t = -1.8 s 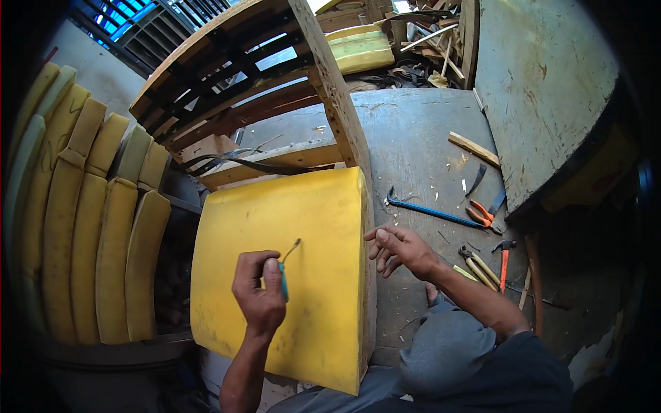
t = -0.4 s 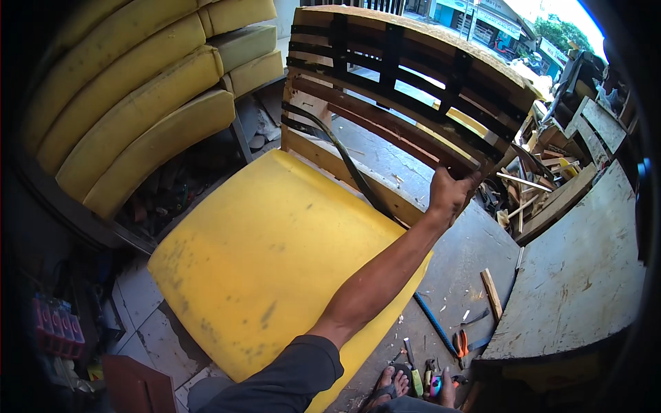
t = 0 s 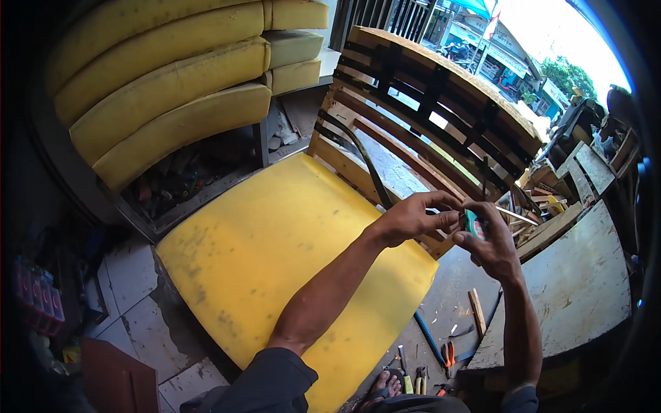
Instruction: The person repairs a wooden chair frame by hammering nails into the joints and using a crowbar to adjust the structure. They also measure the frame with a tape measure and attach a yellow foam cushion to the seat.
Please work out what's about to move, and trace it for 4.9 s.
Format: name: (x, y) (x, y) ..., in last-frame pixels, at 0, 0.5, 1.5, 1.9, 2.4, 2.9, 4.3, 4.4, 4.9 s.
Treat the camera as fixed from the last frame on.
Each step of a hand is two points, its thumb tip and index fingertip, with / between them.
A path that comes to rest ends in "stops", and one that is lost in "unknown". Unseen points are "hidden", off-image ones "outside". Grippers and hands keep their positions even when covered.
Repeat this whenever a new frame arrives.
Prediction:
teal tape measure with yellow blade: (472, 223) (387, 86) (361, 53) (363, 52) (354, 58) (298, 75) (349, 76) stops
left hand: (456, 218)/(459, 212) (364, 102)/(365, 101) (340, 96)/(350, 93) (340, 97)/(352, 93) (330, 96)/(346, 92) (302, 87)/(314, 78) (328, 115)/(326, 123) (328, 115)/(326, 123) (328, 109)/(323, 121)
right hand: (453, 239)/(467, 213) (397, 89)/(388, 74) (381, 10)/(388, 10) (383, 10)/(385, 9) (369, 29)/(374, 28) (309, 81)/(315, 82) (366, 27)/(376, 21) stops

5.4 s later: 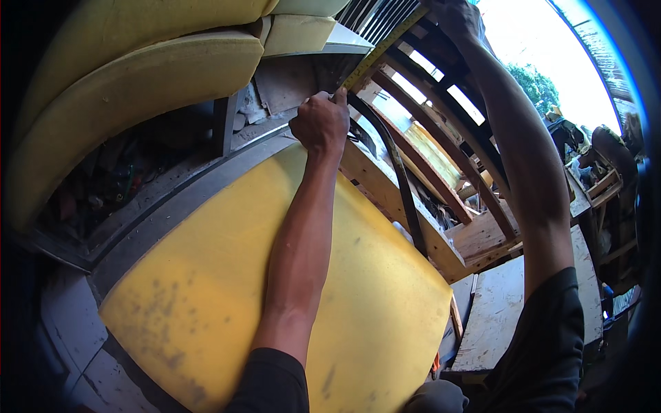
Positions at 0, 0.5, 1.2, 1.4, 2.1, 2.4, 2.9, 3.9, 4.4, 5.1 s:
teal tape measure with yellow blade: (380, 50) (379, 50) (381, 53) (380, 53) (380, 53) (380, 53) (507, 133) (486, 199) (491, 200) (395, 368)
left hand: (345, 90)/(330, 105) (343, 90)/(328, 104) (347, 93)/(333, 109) (346, 93)/(332, 109) (345, 93)/(331, 109) (347, 95)/(333, 110) (480, 184)/(463, 200) (480, 245)/(456, 258) (479, 246)/(457, 258) (472, 354)/(458, 343)
right hand: (424, 3)/(428, 2) (426, 3)/(429, 3) (428, 4)/(429, 4) (428, 3)/(428, 3) (429, 3)/(428, 4) (432, 3)/(429, 4) (580, 107)/(574, 97) (563, 175)/(558, 167) (565, 178)/(560, 169) (448, 369)/(430, 359)

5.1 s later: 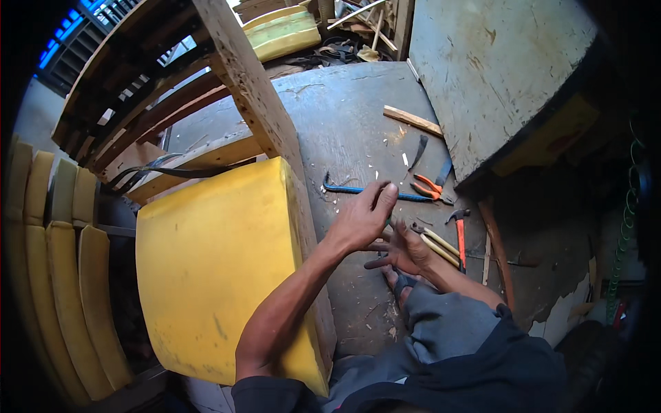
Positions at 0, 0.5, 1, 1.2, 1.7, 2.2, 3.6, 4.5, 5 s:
teal tape measure with yellow blade: (387, 231) (401, 213) (426, 207) (468, 202) hidden hidden hidden hidden hidden
orange-handled claw hammer: (461, 237) (461, 237) (461, 237) (461, 237) (461, 237) (461, 237) (417, 204) (336, 82) (352, 72)
metal nail: hidden hidden hidden (397, 203) (398, 204) (397, 200) (332, 152) (240, 61) (242, 61)
left hand: (392, 189)/(378, 180) (358, 233)/(350, 215) (346, 234)/(339, 219) (344, 233)/(338, 219) (355, 235)/(346, 225) (385, 208)/(380, 203) (342, 175)/(346, 175) (234, 57)/(230, 57) (232, 60)/(227, 60)
right hand: (396, 217)/(373, 217) (434, 220)/(434, 218) (424, 213)/(431, 196) (461, 215)/(466, 203) (398, 214)/(398, 208) (386, 220)/(384, 217) (415, 223)/(415, 220) (320, 120)/(310, 107) (317, 106)/(309, 102)

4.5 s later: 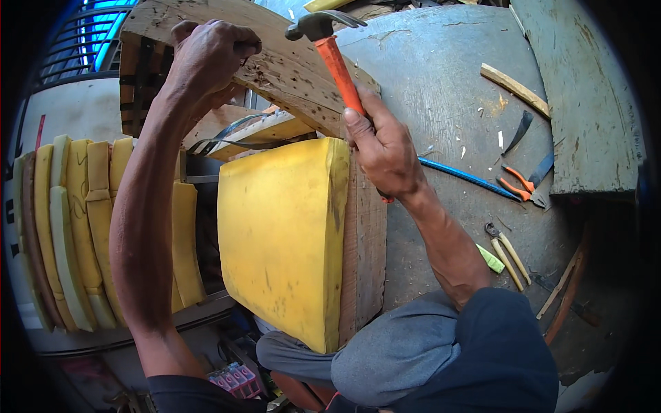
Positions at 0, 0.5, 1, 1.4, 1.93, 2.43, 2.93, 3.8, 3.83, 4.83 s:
orange-handled claw hammer: (340, 77) (343, 64) (306, 78) (337, 64) (315, 58) (373, 34) (281, 86) (264, 94) (264, 88) (407, 71)
metal nail: (258, 50) (260, 49) (251, 52) (251, 61) (251, 61) (251, 61) (251, 61) hidden hidden hidden
left hand: (250, 47)/(250, 45) (250, 51)/(249, 49) (246, 57)/(247, 54) (214, 93)/(209, 86) (230, 80)/(234, 78) (231, 80)/(235, 82) (228, 82)/(232, 84) (234, 78)/(239, 78) (233, 80)/(237, 80) (238, 88)/(232, 85)
right hand: (353, 111)/(349, 89) (339, 99)/(337, 89) (325, 104)/(327, 101) (341, 106)/(336, 103) (330, 102)/(332, 93) (347, 93)/(341, 89) (321, 106)/(321, 103) (332, 96)/(329, 96) (329, 97)/(326, 99) (389, 86)/(377, 83)

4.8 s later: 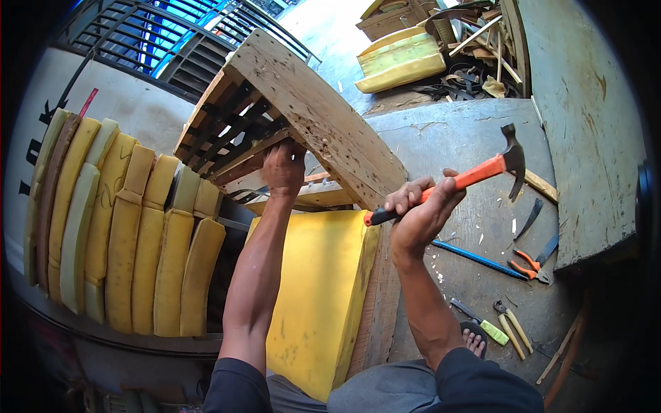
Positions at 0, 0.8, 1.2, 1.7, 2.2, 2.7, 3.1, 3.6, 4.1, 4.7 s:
orange-handled claw hammer: (470, 178) (386, 164) (349, 222) (342, 216) (506, 288) (549, 316) (532, 307) (517, 286) (465, 275) (404, 214)
metal nail: hidden hidden hidden hidden hidden (511, 302) (491, 287) (439, 220) (316, 112) (316, 123)
left hand: (303, 149)/(299, 145) (305, 148)/(300, 141) (292, 184)/(284, 168) (301, 228)/(301, 221) (419, 267)/(425, 258) (500, 293)/(504, 293) (489, 287)/(490, 284) (437, 230)/(437, 224) (326, 127)/(325, 121) (307, 126)/(309, 123)
right hand: (439, 178)/(429, 174) (357, 183)/(362, 186) (372, 241)/(364, 217) (361, 201)/(364, 194) (503, 308)/(513, 295) (542, 331)/(549, 322) (528, 323)/(535, 314) (512, 302)/(516, 295) (463, 290)/(468, 278) (408, 240)/(410, 224)

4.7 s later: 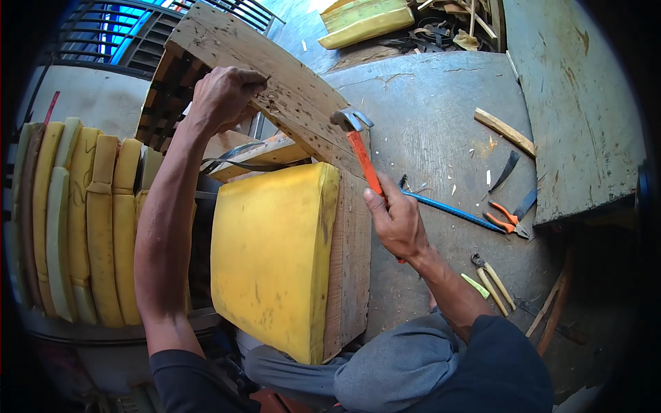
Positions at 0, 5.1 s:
left hand: (258, 85)/(261, 81) (336, 395)/(337, 398)

